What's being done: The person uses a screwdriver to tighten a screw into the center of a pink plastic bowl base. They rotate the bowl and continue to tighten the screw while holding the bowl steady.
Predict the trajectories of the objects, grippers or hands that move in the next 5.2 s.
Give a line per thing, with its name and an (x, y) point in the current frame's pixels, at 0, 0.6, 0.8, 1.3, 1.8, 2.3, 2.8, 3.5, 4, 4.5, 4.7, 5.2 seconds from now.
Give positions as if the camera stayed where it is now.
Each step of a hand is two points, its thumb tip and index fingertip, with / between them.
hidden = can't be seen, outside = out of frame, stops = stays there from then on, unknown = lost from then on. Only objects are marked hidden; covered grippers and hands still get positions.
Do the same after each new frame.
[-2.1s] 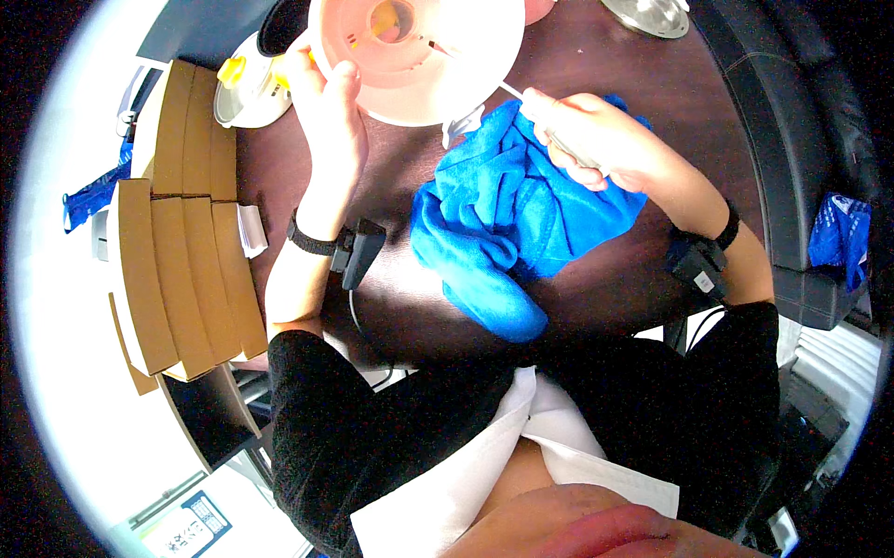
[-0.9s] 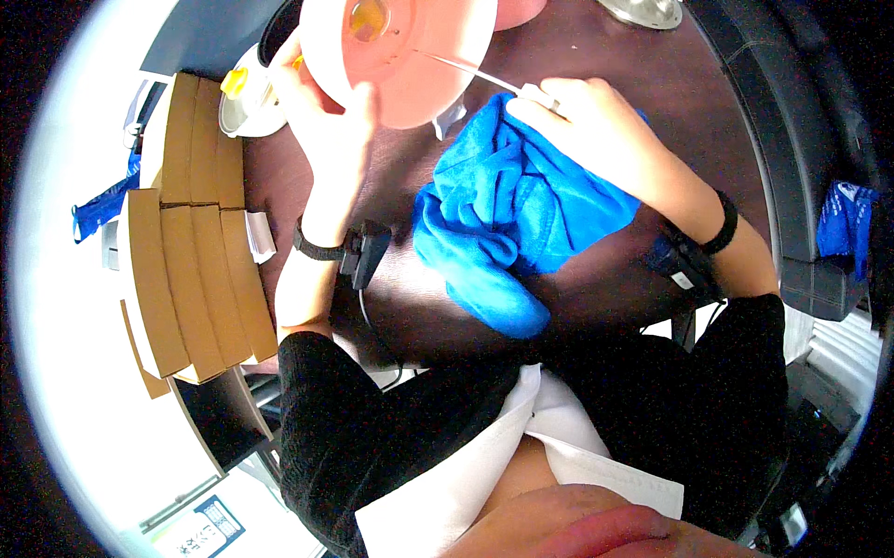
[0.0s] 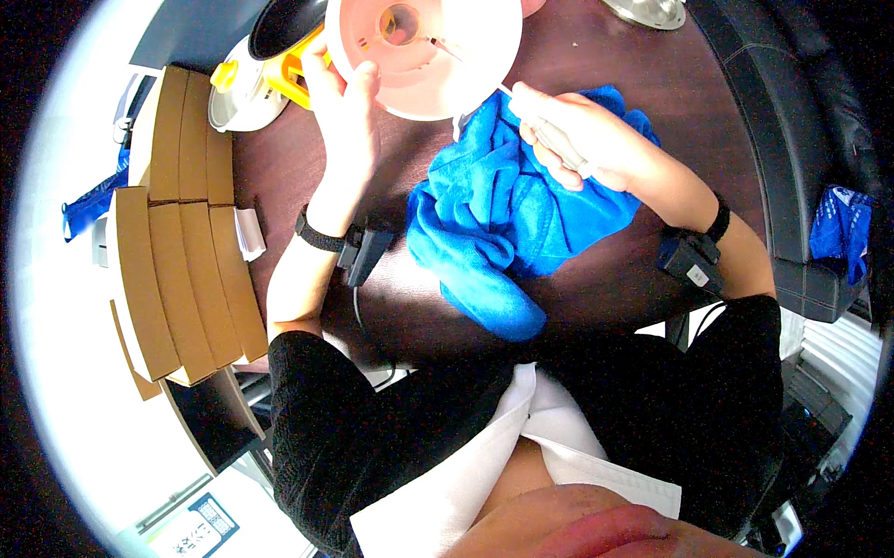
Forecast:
pink plastic bowl base: (425, 45) (425, 46) (430, 45) (431, 46) (409, 39) (375, 55) (384, 79) stops
screwdriver with gray and white handle: (522, 106) (521, 107) (524, 106) (523, 108) (529, 84) (495, 20) (468, 38) (471, 93) (468, 95) (462, 77) (457, 61) (469, 84)
left hand: (366, 66)/(340, 30) (370, 70)/(343, 33) (379, 71)/(338, 31) (388, 80)/(339, 34) (379, 79)/(338, 42) (336, 118)/(306, 55) (330, 105)/(312, 92) (321, 113)/(316, 74) (336, 123)/(314, 75) (340, 120)/(323, 80) (342, 116)/(329, 79) (339, 115)/(321, 78)
right hand: (522, 88)/(530, 143) (521, 87)/(531, 141) (523, 86)/(530, 141) (522, 88)/(529, 144) (526, 74)/(528, 119) (475, 18)/(479, 16) (461, 35)/(472, 55) (471, 99)/(498, 124) (463, 101)/(499, 129) (467, 91)/(498, 79) (469, 72)/(488, 51) (470, 77)/(485, 114)

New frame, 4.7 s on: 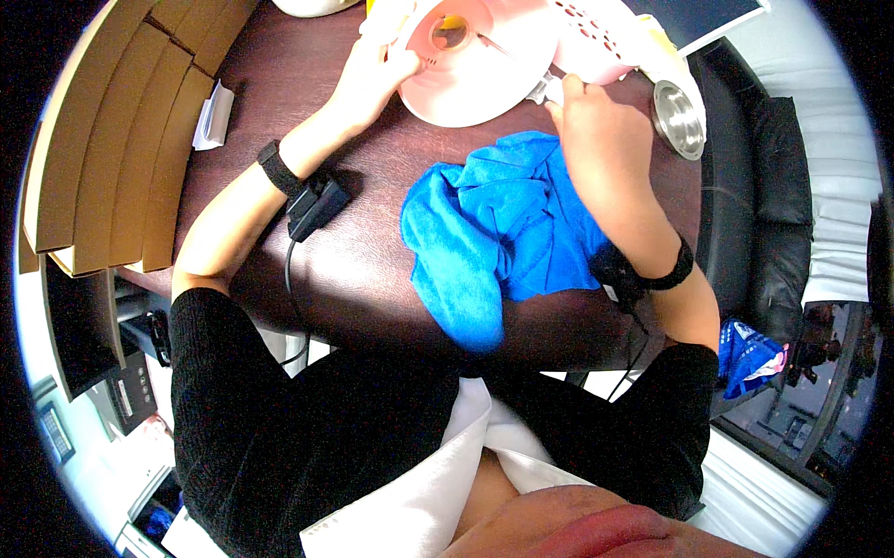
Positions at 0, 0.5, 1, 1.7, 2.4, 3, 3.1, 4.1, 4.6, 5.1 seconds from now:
screwdriver with gray and white handle: (548, 86) (546, 110) (526, 116) (525, 117) (528, 118) (556, 86) (539, 84) (527, 112) (536, 100) (555, 92)
left hand: (415, 57)/(424, 17) (415, 55)/(420, 10) (414, 59)/(413, 2) (415, 61)/(419, 4) (413, 74)/(417, 17) (421, 60)/(421, 18) (423, 55)/(420, 22) (418, 51)/(416, 28) (420, 71)/(431, 17) (422, 49)/outside
right hand: (552, 102)/(576, 97) (554, 107)/(537, 140) (535, 111)/(517, 145) (533, 114)/(516, 148) (518, 125)/(526, 148) (559, 101)/(574, 81) (549, 110)/(560, 96) (534, 111)/(520, 142) (530, 116)/(549, 144) (561, 108)/(576, 108)

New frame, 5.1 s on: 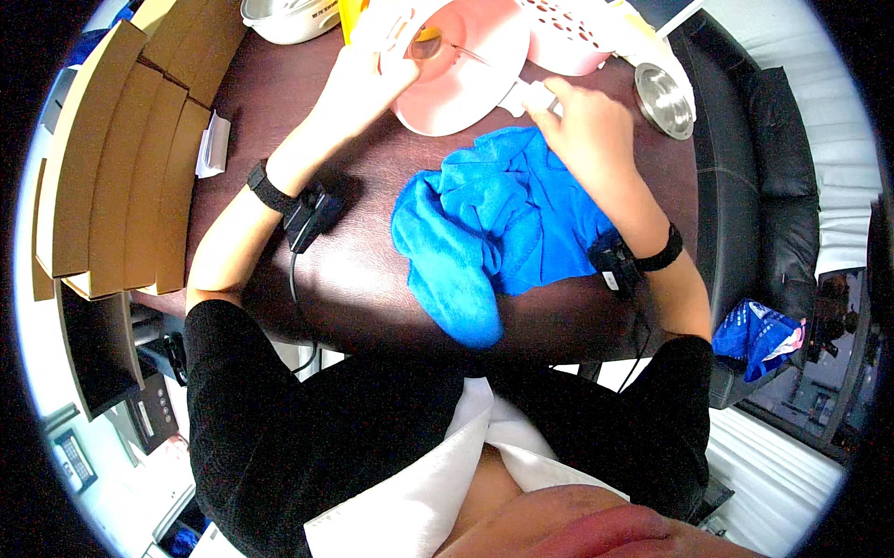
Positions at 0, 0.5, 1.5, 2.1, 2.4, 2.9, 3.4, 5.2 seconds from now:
screwdriver with gray and white handle: (531, 89) (509, 118) (507, 118) (516, 117) (518, 114) (513, 120) (513, 120) (545, 148)
left hand: (398, 64)/(402, 15) (409, 61)/(403, 14) (410, 73)/(398, 24) (412, 80)/(412, 31) (411, 71)/(413, 26) (410, 68)/(412, 22) (411, 69)/(412, 22) (395, 34)/(404, 14)
right hand: (538, 104)/(554, 102) (515, 114)/(503, 150) (517, 106)/(492, 144) (504, 123)/(520, 144) (512, 115)/(522, 143) (516, 108)/(509, 145) (517, 105)/(507, 143) (534, 148)/(546, 161)

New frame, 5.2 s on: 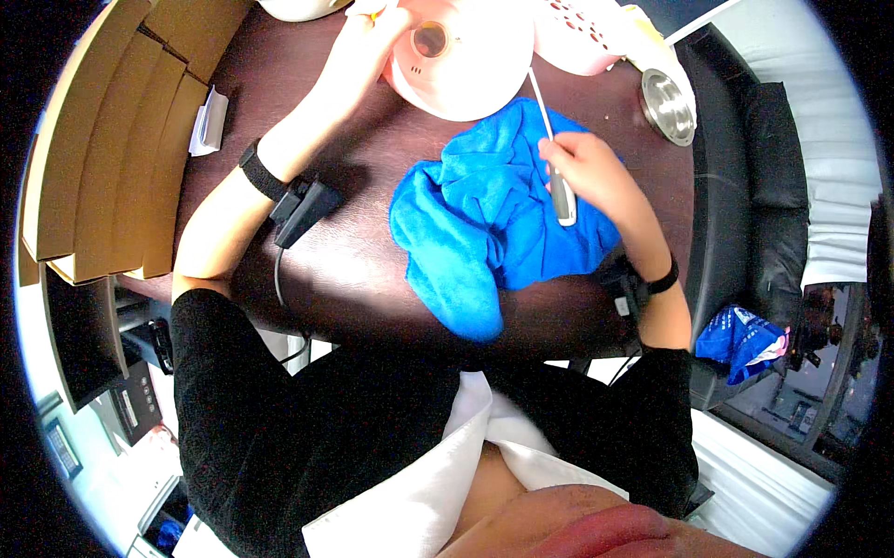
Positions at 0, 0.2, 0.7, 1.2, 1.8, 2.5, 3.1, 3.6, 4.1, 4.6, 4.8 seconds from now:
pink plastic bowl base: (455, 50) (458, 47) (459, 44) (453, 47) (419, 34) (420, 39) (421, 40) (424, 52) (427, 56) stops
screwdriver with gray and white handle: (552, 144) (538, 145) (535, 152) (535, 152) (535, 152) (535, 152) (532, 156) (523, 113) (481, 83) stops
left hand: (412, 16)/outside (426, 15)/outside (434, 22)/outside (426, 18)/outside outside (396, 4)/outside outside outside outside outside outside
right hand: (541, 142)/(550, 156) (531, 124)/(550, 128) (460, 31)/(470, 35) (486, 39)/(502, 37) (596, 114)/(605, 125) (615, 111)/(619, 130) (528, 186)/(557, 183) (516, 125)/(510, 146) (477, 104)/(489, 109) stops

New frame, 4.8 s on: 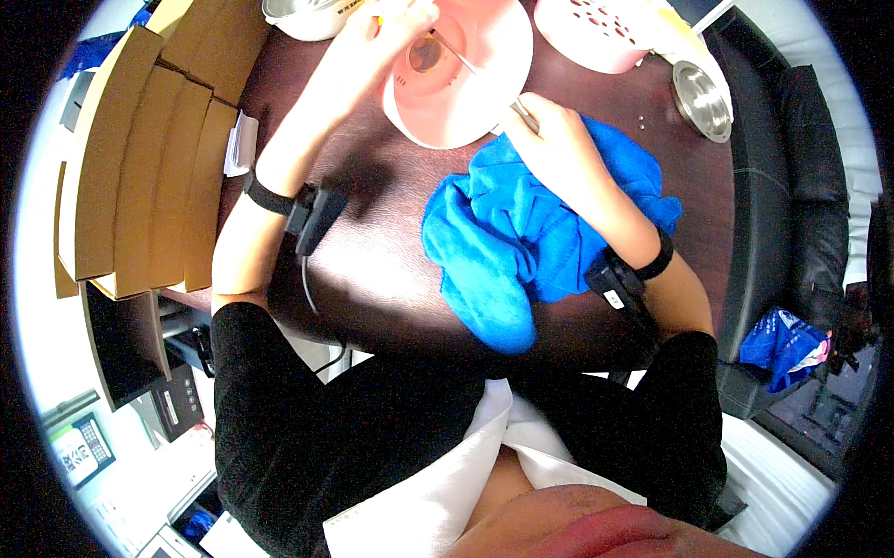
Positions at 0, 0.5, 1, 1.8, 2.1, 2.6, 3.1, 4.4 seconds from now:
pink plastic bowl base: (454, 70) (473, 45) (458, 40) (447, 67) (432, 64) (454, 44) (458, 40) (467, 42)
screwdriver with gray and white handle: (503, 93) (513, 95) (517, 89) (536, 72) (522, 84) (514, 71) (515, 73) (525, 84)
left hand: (424, 10)/outside (446, 72)/(423, 16) (417, 59)/(393, 8) (395, 13)/(411, 1) outside outside (395, 2)/outside (437, 45)/outside
right hand: (502, 113)/(516, 118) (515, 95)/(505, 136) (518, 104)/(528, 112) (552, 95)/(554, 78) (535, 98)/(529, 104) (526, 90)/(520, 118) (526, 90)/(518, 106) (531, 90)/(525, 108)

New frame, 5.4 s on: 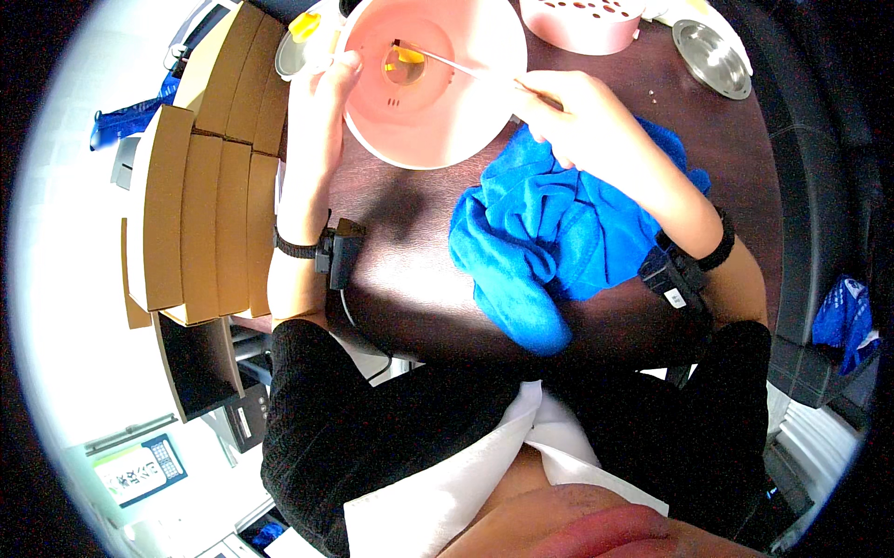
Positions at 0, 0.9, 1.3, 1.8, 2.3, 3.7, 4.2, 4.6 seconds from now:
pink plastic bowl base: (430, 77) (427, 77) (431, 67) (440, 64) (432, 72) (437, 72) (451, 71) (448, 79)
left hand: (352, 49)/(366, 23) (392, 90)/(367, 45) (348, 78)/(342, 29) (402, 99)/(352, 35) (386, 93)/(349, 30) (361, 64)/(345, 25) (410, 82)/(377, 41) (392, 84)/(371, 43)
right hand: (511, 100)/(511, 110) (512, 106)/(528, 96) (506, 102)/(507, 109) (511, 122)/(525, 112) (514, 113)/(528, 94) (517, 98)/(508, 80) (519, 103)/(538, 117) (535, 109)/(552, 84)

